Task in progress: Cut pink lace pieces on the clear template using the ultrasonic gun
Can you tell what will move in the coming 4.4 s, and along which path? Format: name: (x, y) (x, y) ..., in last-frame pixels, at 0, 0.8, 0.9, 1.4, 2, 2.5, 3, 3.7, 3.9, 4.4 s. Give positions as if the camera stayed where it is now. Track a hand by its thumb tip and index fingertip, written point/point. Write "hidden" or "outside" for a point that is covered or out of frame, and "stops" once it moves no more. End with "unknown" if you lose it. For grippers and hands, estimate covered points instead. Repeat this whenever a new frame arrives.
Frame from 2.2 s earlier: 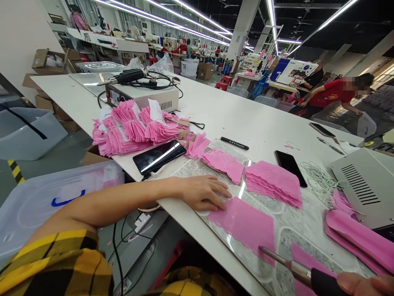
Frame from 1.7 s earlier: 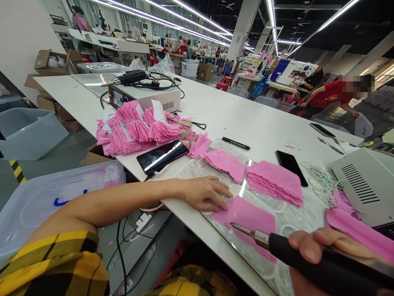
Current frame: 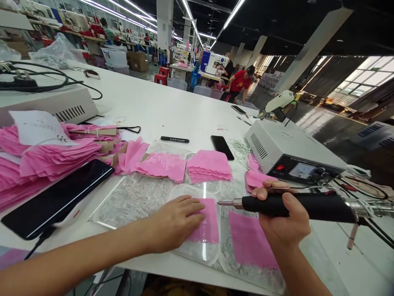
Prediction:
black ultrasonic cutting gun: (302, 206) (296, 204) (296, 204) (294, 202) (280, 196) (240, 185) (234, 184) (224, 192) (222, 193) (214, 198)
left hand: (198, 223)/(205, 221) (207, 227)/(214, 218) (207, 226)/(214, 219) (209, 228)/(214, 218) (187, 247)/(191, 229) (161, 248)/(171, 231) (159, 249)/(169, 231) (152, 261)/(164, 241) (153, 265)/(163, 243) (150, 270)/(160, 248)
right hand: (284, 195)/(273, 189) (281, 195)/(273, 187) (282, 195)/(274, 187) (274, 194)/(268, 187) (268, 185)/(260, 181) (226, 178)/(220, 174) (221, 177)/(218, 176) (213, 185)/(211, 184) (213, 186)/(211, 184) (208, 191)/(205, 187)

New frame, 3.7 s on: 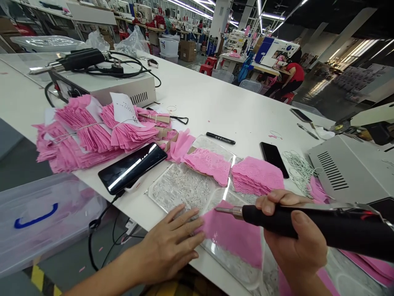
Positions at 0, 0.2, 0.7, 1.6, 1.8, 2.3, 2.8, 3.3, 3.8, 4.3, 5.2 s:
black ultrasonic cutting gun: (311, 224) (307, 224) (296, 227) (282, 233) (283, 235) outside (358, 239) (392, 246) (385, 247) outside outside
left hand: (193, 249)/(207, 237) (194, 253)/(206, 238) (193, 258)/(204, 242) (195, 260)/(202, 243) (194, 258)/(202, 243) (200, 242)/(217, 233) (198, 247)/(214, 234) (198, 244)/(214, 234) (196, 245)/(213, 235) (199, 242)/(216, 234) (199, 241)/(217, 236)
right hand: (293, 210)/(286, 206) (292, 211)/(285, 205) (287, 215)/(278, 207) (281, 225)/(268, 215) (274, 222)/(265, 214) (371, 232)/(353, 217) (328, 219)/(318, 207) (351, 223)/(342, 216) (347, 224)/(338, 218) outside/(383, 236) outside/(387, 250)

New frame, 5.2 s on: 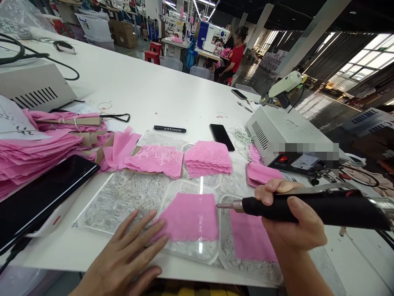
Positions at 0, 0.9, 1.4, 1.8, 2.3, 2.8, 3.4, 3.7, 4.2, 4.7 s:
black ultrasonic cutting gun: (309, 208) (313, 224) (341, 222) (346, 213) (345, 212) (342, 210) (346, 221) (344, 221) (351, 230) (390, 226)
left hand: (155, 252)/(171, 239) (154, 254)/(171, 238) (155, 257)/(172, 241) (236, 261)/(242, 243) (250, 262)/(247, 237) (249, 261)/(248, 236) (245, 279)/(249, 261) (245, 284)/(248, 260) (243, 285)/(250, 263) (246, 269)/(252, 249)
right hand: (292, 198)/(282, 193) (302, 216)/(286, 206) (321, 212)/(306, 202) (322, 204)/(311, 195) (324, 203)/(311, 192) (314, 198)/(307, 196) (331, 213)/(314, 204) (327, 212)/(317, 208) (340, 224)/(322, 217) (376, 215)/(355, 208)

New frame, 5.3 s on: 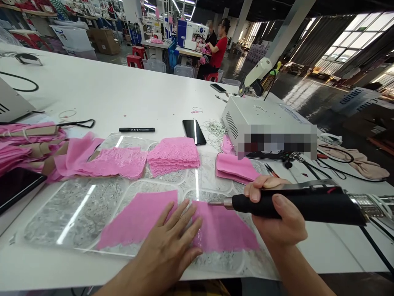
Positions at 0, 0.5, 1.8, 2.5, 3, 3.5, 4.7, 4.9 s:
black ultrasonic cutting gun: (297, 205) (314, 206) (322, 206) (326, 206) (322, 205) (346, 226) (362, 238) (361, 236)
right hand: (275, 195)/(267, 188) (296, 195)/(288, 190) (306, 195)/(299, 191) (310, 196)/(305, 190) (308, 193)/(302, 190) (331, 213)/(322, 207) (352, 223)/(339, 217) (351, 221)/(339, 216)

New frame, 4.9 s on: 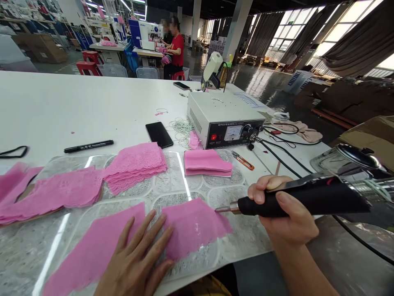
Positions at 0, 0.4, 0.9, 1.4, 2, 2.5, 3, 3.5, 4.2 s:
black ultrasonic cutting gun: (299, 200) (303, 202) (326, 213) (327, 217) (318, 219) (279, 228) (238, 237) stops
pink lace piece: (193, 225) (193, 225) (193, 225) (193, 225) (193, 225) (179, 245) (121, 252) (112, 262) (96, 270)
pink lace piece: (93, 247) (93, 247) (93, 247) (93, 247) (93, 247) (93, 247) hidden hidden (100, 269)
left hand: (166, 254)/(174, 227) (167, 255)/(175, 227) (167, 255)/(175, 226) (167, 255)/(175, 227) (218, 262)/(213, 256) (210, 219)/(208, 213) (74, 265)/(78, 264) (60, 288)/(66, 285) outside/(52, 285)
right hand: (281, 193)/(274, 190) (284, 195)/(277, 192) (308, 204)/(295, 197) (310, 210)/(297, 205) (316, 211)/(298, 210) unknown

